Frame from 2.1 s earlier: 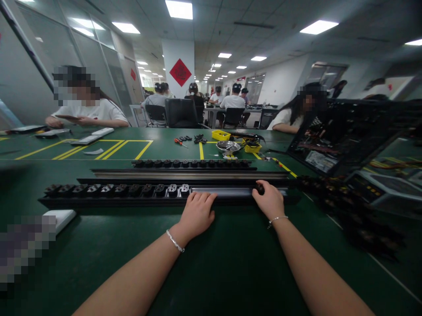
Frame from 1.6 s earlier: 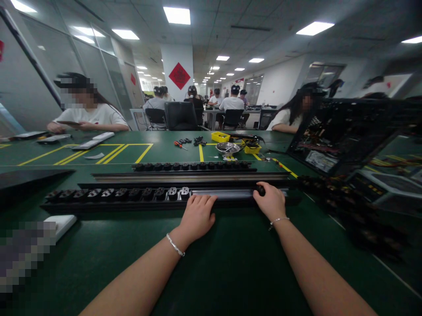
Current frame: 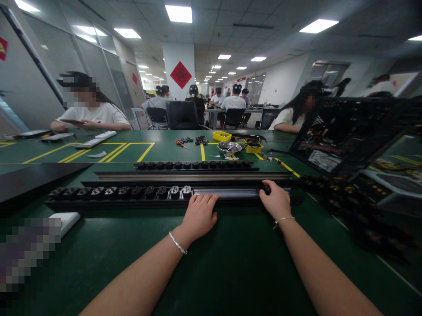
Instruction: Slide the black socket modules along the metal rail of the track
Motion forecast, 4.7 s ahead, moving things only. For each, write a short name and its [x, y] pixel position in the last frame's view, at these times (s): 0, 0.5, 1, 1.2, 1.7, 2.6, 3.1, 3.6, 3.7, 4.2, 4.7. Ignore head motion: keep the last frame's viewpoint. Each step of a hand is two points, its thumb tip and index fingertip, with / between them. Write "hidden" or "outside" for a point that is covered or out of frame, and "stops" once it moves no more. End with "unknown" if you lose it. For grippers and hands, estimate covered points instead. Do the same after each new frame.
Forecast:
black socket module: [266, 189] [268, 189] [268, 189] [268, 188] [270, 189] [272, 189] [274, 189] [275, 188] [275, 189] [277, 188] [281, 189]
right hand: [263, 190]/[262, 182] [265, 190]/[264, 183] [265, 190]/[264, 184] [265, 189]/[265, 184] [264, 189]/[266, 184] [267, 190]/[267, 183] [269, 190]/[270, 184] [270, 191]/[270, 184] [270, 191]/[270, 184] [272, 190]/[271, 182] [276, 191]/[276, 182]

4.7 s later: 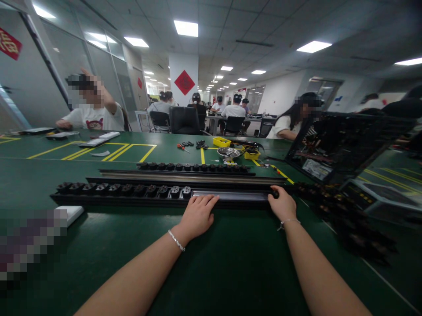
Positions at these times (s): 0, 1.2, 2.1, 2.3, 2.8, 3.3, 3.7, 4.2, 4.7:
black socket module: [275, 194] [282, 195] [282, 194] [283, 195] [282, 194] [285, 194] [287, 195] [290, 195] [291, 195]
right hand: [270, 195]/[270, 187] [271, 194]/[284, 192] [273, 195]/[283, 191] [273, 195]/[283, 191] [274, 194]/[281, 190] [277, 195]/[286, 189] [279, 195]/[287, 189] [282, 195]/[291, 190] [283, 195]/[291, 190]

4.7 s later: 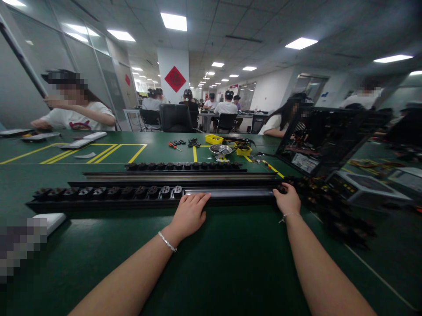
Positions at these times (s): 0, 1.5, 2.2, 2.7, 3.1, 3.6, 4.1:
black socket module: [282, 189] [291, 192] [305, 197] [308, 199] [312, 203] [317, 208] [317, 206]
right hand: [274, 189]/[281, 184] [283, 190]/[289, 189] [297, 196]/[303, 194] [297, 201]/[305, 198] [307, 212]/[307, 207] [311, 211]/[317, 206] [312, 208]/[317, 205]

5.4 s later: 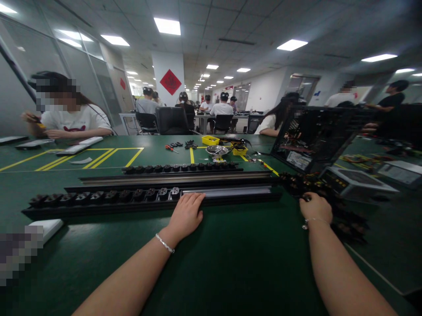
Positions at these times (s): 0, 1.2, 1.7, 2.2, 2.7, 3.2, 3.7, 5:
black socket module: [175, 191] [175, 191] [175, 191] [176, 192] [180, 192] [182, 192] [184, 192] [191, 191]
left hand: [200, 211]/[206, 196] [167, 197]/[171, 186] [169, 195]/[173, 190] [169, 194]/[174, 191] [170, 194]/[175, 193] stops
right hand: [301, 199]/[304, 196] [196, 200]/[193, 191] [174, 195]/[175, 190] [176, 195]/[177, 190] [180, 194]/[180, 189] [182, 194]/[182, 189] [183, 194]/[183, 190] [191, 193]/[191, 188]

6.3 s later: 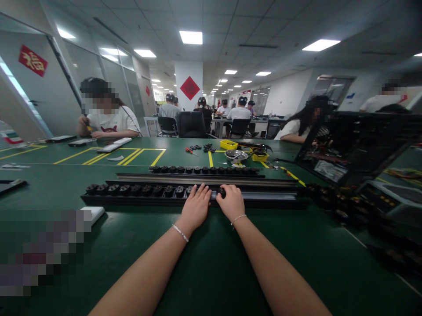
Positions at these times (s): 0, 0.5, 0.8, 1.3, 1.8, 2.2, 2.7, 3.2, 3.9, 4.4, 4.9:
black socket module: [222, 192] [225, 192] [226, 192] [227, 192] [230, 192] [231, 191] [233, 190] [234, 191] stops
left hand: [209, 201]/[212, 192] [212, 202]/[215, 193] [214, 206]/[213, 197] stops
right hand: [220, 194]/[220, 189] [223, 193]/[222, 188] [225, 193]/[224, 188] [226, 193]/[225, 188] [226, 191]/[227, 188] [227, 192]/[231, 186] [230, 192]/[233, 185] [232, 192]/[234, 185] [234, 192]/[234, 186] stops

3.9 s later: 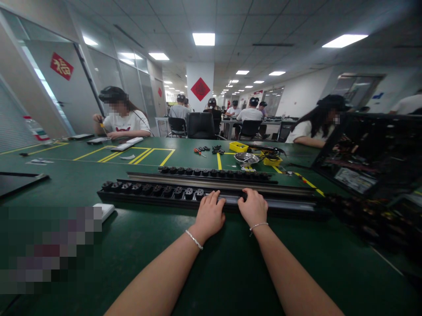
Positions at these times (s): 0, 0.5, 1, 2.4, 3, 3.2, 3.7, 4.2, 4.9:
black socket module: [245, 196] [246, 196] [246, 196] [255, 196] [256, 197] [256, 197] [258, 197] [259, 197] [266, 197]
right hand: [243, 198]/[243, 192] [245, 198]/[245, 191] [246, 198]/[245, 191] [252, 199]/[253, 191] [254, 199]/[253, 192] [255, 199]/[253, 192] [255, 199]/[255, 193] [258, 199]/[257, 193] [265, 200]/[264, 193]

